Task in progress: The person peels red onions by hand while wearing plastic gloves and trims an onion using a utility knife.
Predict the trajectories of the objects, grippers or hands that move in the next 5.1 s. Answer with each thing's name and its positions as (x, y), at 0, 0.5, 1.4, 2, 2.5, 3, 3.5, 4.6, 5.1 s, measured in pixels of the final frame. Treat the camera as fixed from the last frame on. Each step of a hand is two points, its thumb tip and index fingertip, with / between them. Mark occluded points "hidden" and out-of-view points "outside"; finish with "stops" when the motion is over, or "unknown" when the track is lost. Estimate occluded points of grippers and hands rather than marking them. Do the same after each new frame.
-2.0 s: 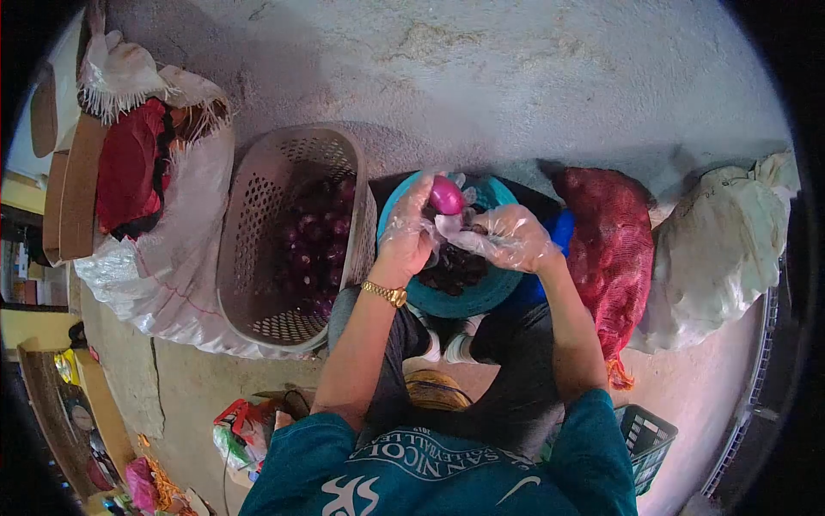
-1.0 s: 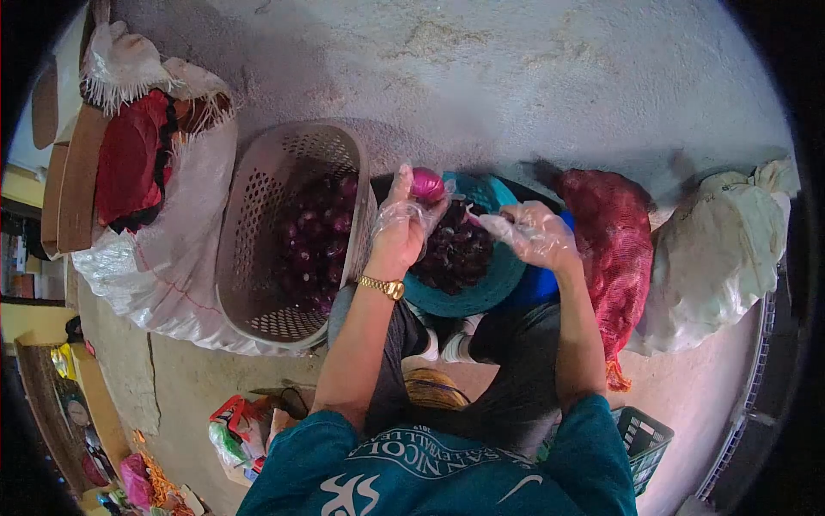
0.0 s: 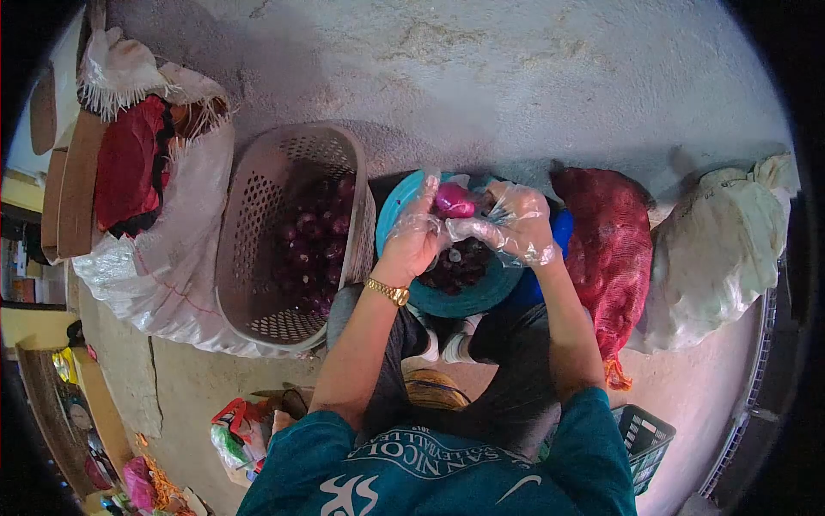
peeled red onion: (452, 200) (451, 197) (455, 201) (459, 203) (452, 203) (338, 184) hidden hidden hidden
red utility knife: (485, 201) (479, 205) (482, 214) (489, 197) (481, 211) (542, 214) (528, 200) (470, 218) (469, 218)
left hand: (429, 177)/(452, 181) (432, 180)/(453, 185) (441, 184)/(454, 184) (446, 190)/(461, 185) (436, 187)/(448, 181) (309, 190)/(347, 164) (474, 208)/(476, 191) (483, 225)/(484, 221) (483, 223)/(485, 220)
right hand: (464, 232)/(491, 202) (460, 225)/(482, 212) (465, 230)/(487, 228) (468, 215)/(489, 203) (464, 224)/(481, 222) (491, 203)/(508, 203) (516, 181)/(519, 179) (577, 379)/(581, 383) (613, 376)/(599, 373)

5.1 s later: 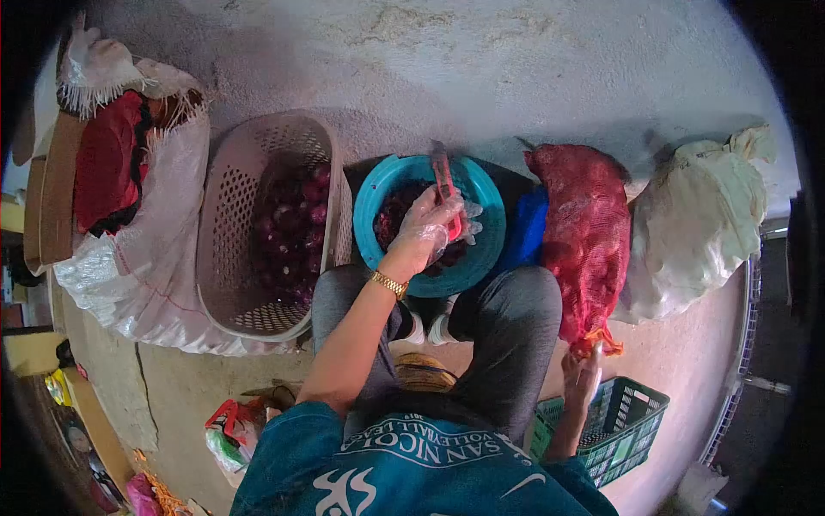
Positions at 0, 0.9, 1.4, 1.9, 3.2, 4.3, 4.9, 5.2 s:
red utility knife: (446, 192) (446, 190) (445, 191) (446, 189) (445, 187) (444, 187) (457, 181) (458, 174)
unpeeled red onion: hidden hidden hidden hidden hidden hidden (601, 313) (476, 187)
right hand: (602, 344)/(587, 342) (574, 322)/(576, 315) (595, 349)/(608, 330) (578, 309)/(577, 313) (618, 338)/(611, 314) (601, 377)/(591, 364) (623, 312)/(608, 295) (486, 160)/(467, 174)

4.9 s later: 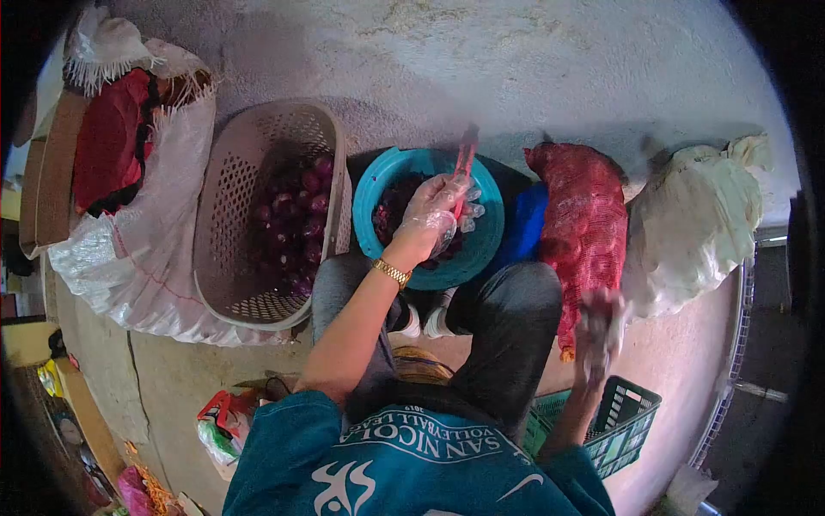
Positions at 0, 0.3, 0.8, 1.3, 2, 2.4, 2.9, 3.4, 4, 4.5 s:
red utility knife: (463, 173) (464, 165) (483, 173) (499, 175) (487, 181) (491, 178) (508, 179) (489, 195) (484, 195) (484, 200)
unpeeled red onion: (599, 307) (481, 179) (458, 176) (445, 190) (452, 171) (448, 164) (444, 167) (446, 170) (446, 173) (452, 176)
left hand: (463, 179)/(468, 186) (458, 176)/(460, 186) (433, 166)/(454, 164) (432, 170)/(441, 169) (468, 187)/(447, 157) (469, 181)/(443, 146) (462, 190)/(440, 146) (461, 197)/(445, 148) (461, 193)/(444, 150) (468, 191)/(448, 153)
right hand: (621, 307)/(606, 290) (492, 153)/(472, 167) (494, 142)/(469, 162) (511, 149)/(478, 160) (503, 156)/(473, 166) (501, 157)/(478, 161) (501, 208)/(505, 172) (490, 225)/(494, 204) (488, 227)/(493, 205) (485, 228)/(486, 207)

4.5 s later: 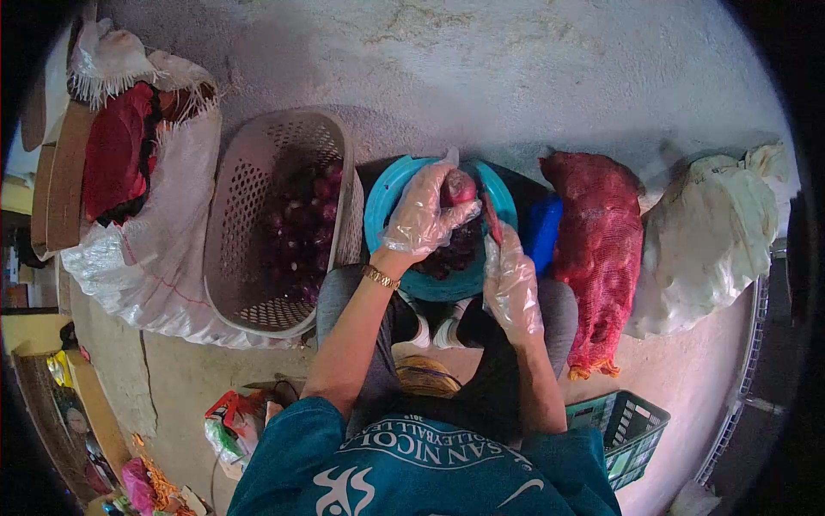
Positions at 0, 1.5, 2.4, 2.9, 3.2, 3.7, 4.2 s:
red utility knife: (491, 215) (498, 169) (515, 182) (513, 171) (506, 174) (499, 183) (486, 195)
unpeeled red onion: (459, 190) (451, 178) (428, 175) (418, 172) (423, 170) (428, 171) (443, 182)
left hand: (475, 206)/(455, 166) (447, 168)/(455, 151) (412, 157)/(429, 163) (400, 153)/(419, 158) (398, 153)/(428, 157) (399, 153)/(433, 157) (419, 158)/(445, 160)
right hand: (491, 245)/(493, 223) (480, 183)/(481, 170) (527, 175)/(508, 171) (520, 173)/(498, 187) (516, 174)/(496, 192) (512, 177)/(488, 195) (456, 211)/(479, 196)

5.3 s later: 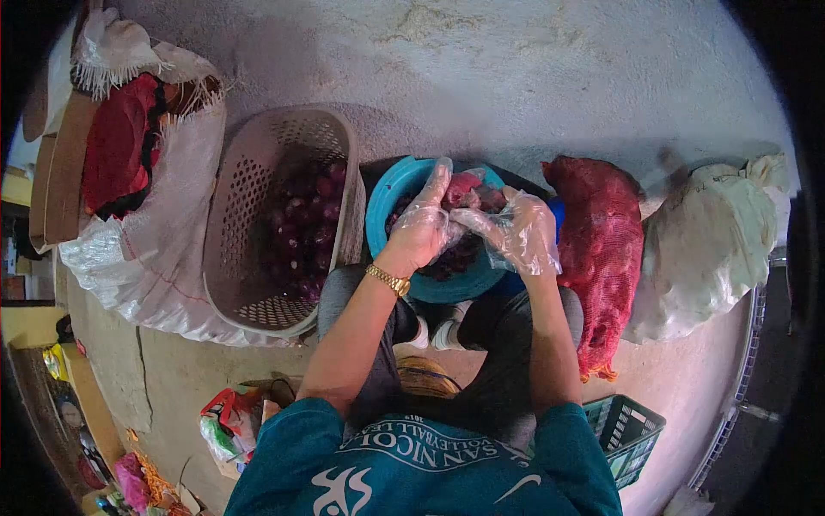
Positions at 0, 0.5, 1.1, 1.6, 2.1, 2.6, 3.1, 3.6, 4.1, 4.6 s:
red utility knife: (487, 200) (481, 206) (471, 207) (468, 206) (465, 210) (467, 214) (467, 214) (462, 215) (479, 213) (448, 215)
unpeeled red onion: (460, 192) (454, 199) (447, 201) (445, 201) (441, 203) (441, 209) (440, 206) (437, 206) (449, 210) (419, 204)
left hand: (438, 165)/(471, 178) (442, 173)/(456, 177) (436, 177)/(451, 184) (436, 177)/(451, 187) (426, 180)/(445, 182) (428, 183)/(444, 188) (422, 180)/(441, 185) (411, 177)/(438, 186) (438, 181)/(458, 188) (392, 183)/(418, 192)
right hand: (462, 219)/(501, 199) (457, 225)/(492, 205) (452, 230)/(489, 203) (451, 229)/(486, 198) (447, 227)/(477, 201) (443, 237)/(477, 203) (441, 232)/(473, 214) (436, 236)/(479, 222) (455, 236)/(487, 216) (429, 229)/(463, 221)

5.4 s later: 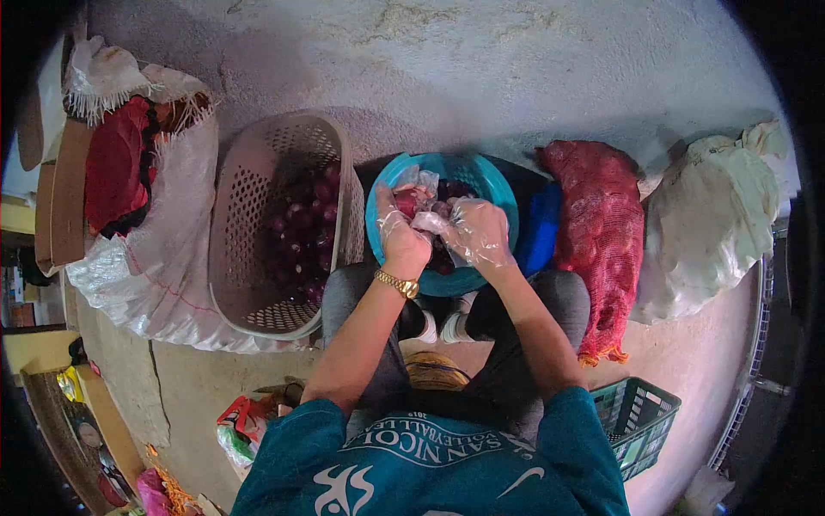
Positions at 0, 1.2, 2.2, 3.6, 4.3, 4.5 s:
red utility knife: (440, 209) (453, 205) (451, 205) (463, 196) (458, 201) (449, 203)
unpeeled red onion: (409, 203) (427, 199) (417, 195) (433, 192) (433, 193) (421, 192)
left hand: (383, 182)/(407, 191) (410, 170)/(424, 183) (392, 173)/(414, 178) (410, 169)/(430, 171) (412, 160)/(434, 174) (398, 166)/(421, 178)
right hand: (419, 225)/(459, 220) (428, 226)/(464, 209) (430, 213)/(450, 216) (442, 207)/(471, 210) (432, 214)/(464, 206) (429, 208)/(453, 211)

